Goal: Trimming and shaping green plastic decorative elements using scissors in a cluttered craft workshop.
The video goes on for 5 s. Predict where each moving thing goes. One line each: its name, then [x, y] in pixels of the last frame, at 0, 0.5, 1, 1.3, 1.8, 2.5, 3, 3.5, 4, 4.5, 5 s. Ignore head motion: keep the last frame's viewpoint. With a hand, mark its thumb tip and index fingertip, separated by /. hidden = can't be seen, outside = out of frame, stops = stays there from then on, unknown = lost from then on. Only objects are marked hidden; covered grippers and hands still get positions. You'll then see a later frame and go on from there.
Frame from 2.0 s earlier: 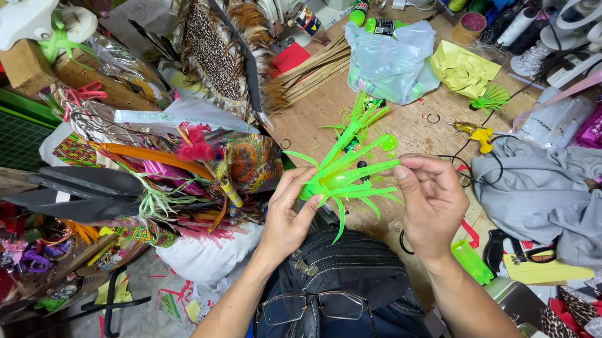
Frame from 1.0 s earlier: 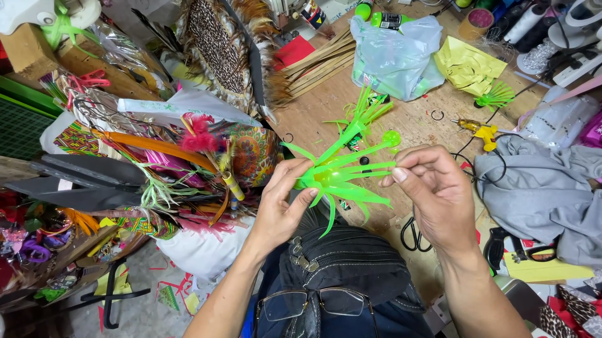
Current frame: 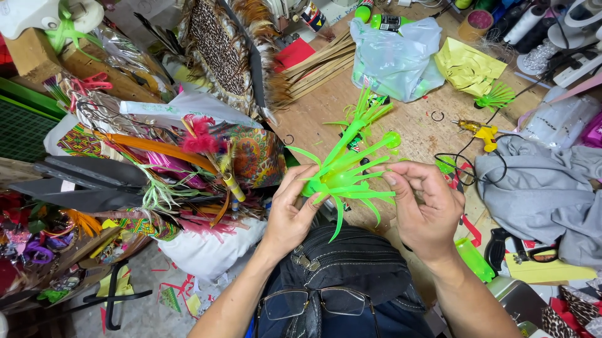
small green fringed plastic bottle top: [329, 180] [327, 177] [330, 183] [330, 185] [333, 190] [328, 185] [325, 184] [318, 183] [329, 191] [324, 186] [324, 185]
left hand: [323, 192]/[318, 164] [315, 189]/[314, 162] [319, 195]/[323, 168] [316, 190]/[332, 188] [323, 197]/[338, 196] [318, 190]/[329, 196] [310, 189]/[324, 193] [297, 186]/[310, 173] [310, 193]/[325, 182] [305, 188]/[319, 174] [308, 188]/[321, 176]
right hand: [385, 169]/[387, 166] [407, 167]/[397, 162] [392, 170]/[391, 151] [389, 164]/[388, 158] [387, 163]/[388, 155] [389, 170]/[390, 166] [388, 172]/[386, 168] [382, 179]/[376, 181] [382, 175]/[388, 166] [383, 174]/[384, 167] [375, 179]/[385, 161]

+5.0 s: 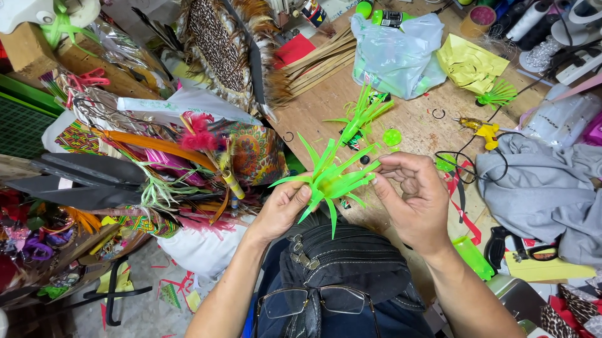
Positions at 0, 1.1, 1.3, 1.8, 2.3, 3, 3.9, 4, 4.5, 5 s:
small green fringed plastic bottle top: [325, 183] [314, 166] [306, 170] [311, 159] [308, 158] [309, 166] [308, 167] [308, 167] [309, 171] [328, 182]
black scissors: [416, 233] [416, 233] [416, 233] [415, 206] [382, 180] [362, 195] [355, 184] [354, 182] [392, 198] hidden
left hand: [309, 186]/[322, 173] [304, 179]/[312, 164] [297, 180]/[307, 167] [299, 171]/[311, 160] [296, 166]/[310, 157] [298, 176]/[308, 165] [297, 175]/[307, 165] [297, 175]/[307, 165] [303, 178]/[304, 161] [319, 196]/[318, 167]
right hand: [377, 177]/[387, 159] [394, 156]/[403, 141] [414, 196]/[414, 194] [410, 224]/[422, 218] [385, 212]/[386, 177] [380, 212]/[376, 184] [380, 215]/[376, 191] [379, 215]/[375, 191] [407, 219]/[409, 210] [377, 181]/[374, 172]

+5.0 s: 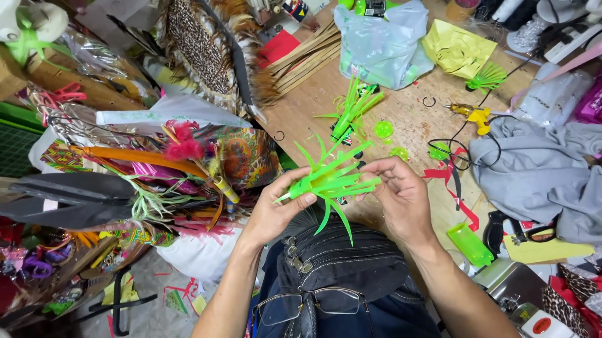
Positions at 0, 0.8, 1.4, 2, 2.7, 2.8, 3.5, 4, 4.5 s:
small green fringed plastic bottle top: [320, 181] [316, 182] [319, 186] [319, 184] [322, 185] [322, 185] [318, 184] [313, 171] [307, 170]
left hand: [312, 196]/[309, 167] [304, 190]/[310, 167] [312, 195]/[314, 173] [311, 193]/[314, 176] [314, 195]/[314, 173] [314, 196]/[315, 174] [313, 194]/[312, 169] [313, 186]/[302, 161] [307, 181]/[294, 158]
right hand: [369, 177]/[366, 167] [368, 190]/[364, 195] [362, 187]/[365, 179] [366, 184]/[370, 173] [363, 190]/[362, 190] [368, 195]/[367, 199] [366, 186]/[364, 172] [372, 174]/[378, 162] [368, 179]/[371, 169]

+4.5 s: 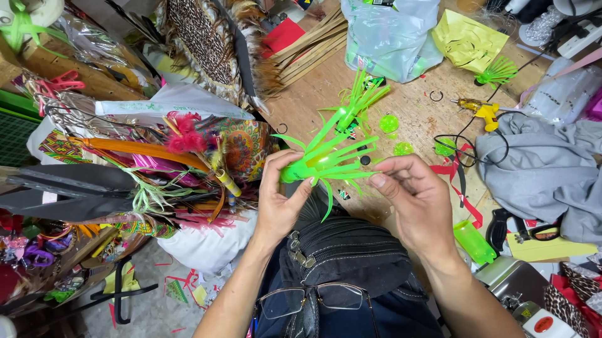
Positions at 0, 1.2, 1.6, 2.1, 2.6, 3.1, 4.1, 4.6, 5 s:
small green fringed plastic bottle top: [312, 166] [300, 164] [319, 165] [316, 168] [307, 168] [308, 166] [315, 162] [309, 159] [298, 150]
left hand: [312, 177]/[299, 153] [294, 176]/[282, 165] [315, 179]/[302, 166] [311, 185]/[295, 172] [304, 184]/[286, 168] [306, 179]/[281, 149] [309, 180]/[298, 162] [306, 175]/[293, 157] [296, 165]/[282, 145]
right hand: [375, 177]/[378, 167] [380, 176]/[377, 174] [369, 204]/[364, 214] [386, 167]/[393, 159] [364, 180]/[380, 164] [365, 183]/[366, 186] [387, 155]/[387, 147] [386, 174]/[381, 170] [358, 197]/[349, 201]

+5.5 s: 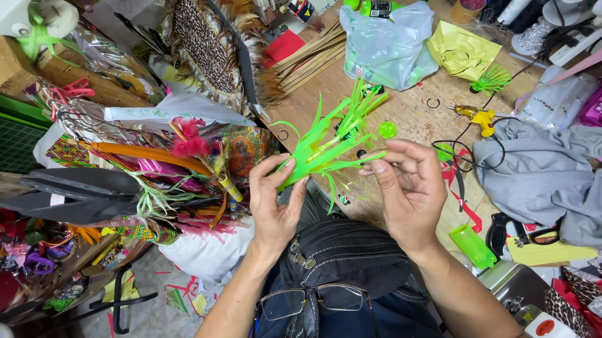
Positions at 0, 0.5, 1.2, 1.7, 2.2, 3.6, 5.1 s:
small green fringed plastic bottle top: [307, 159] [305, 160] [305, 161] [300, 137] [312, 127] [304, 111] [304, 111]
black scissors: [399, 193] [399, 193] [399, 193] [399, 193] [399, 193] [399, 200] [386, 192]
left hand: [303, 178]/[291, 160] [302, 178]/[289, 160] [301, 181]/[293, 167] [300, 159]/[290, 140] [310, 148]/[308, 134] [354, 125]/[351, 115] [329, 114]/[340, 105]
right hand: [381, 163]/[392, 146] [374, 164]/[384, 152] [369, 165]/[363, 165] [414, 160]/[411, 148] [395, 189]/[392, 183] [413, 206]/[411, 204] [395, 163]/[396, 154]

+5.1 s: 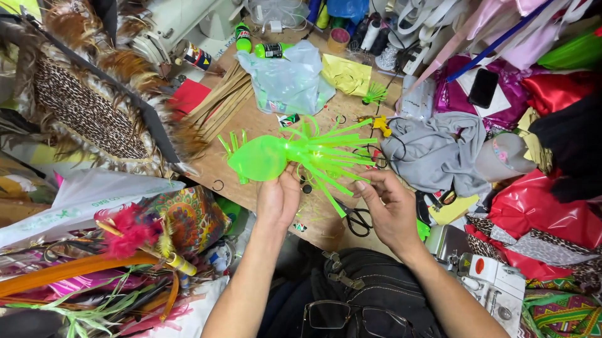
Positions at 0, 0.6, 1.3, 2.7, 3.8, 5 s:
green fringed plastic bottle with leaf-shaped flaps: [297, 151] [303, 157] [297, 159] [298, 159] [281, 152] [293, 139]
black scissors: [352, 214] [352, 214] [352, 214] [348, 211] [397, 176] [360, 216]
left hand: [274, 154]/[280, 143] [286, 167]/[290, 160] [278, 170]/[285, 163] [271, 157]/[293, 158] [238, 159]/[247, 162] [260, 106]/[275, 114]
right hand: [358, 183]/[356, 176] [370, 181]/[368, 173] [344, 196]/[344, 185] [356, 218]/[360, 207] [408, 190]/[385, 174] [365, 242]/[360, 216]

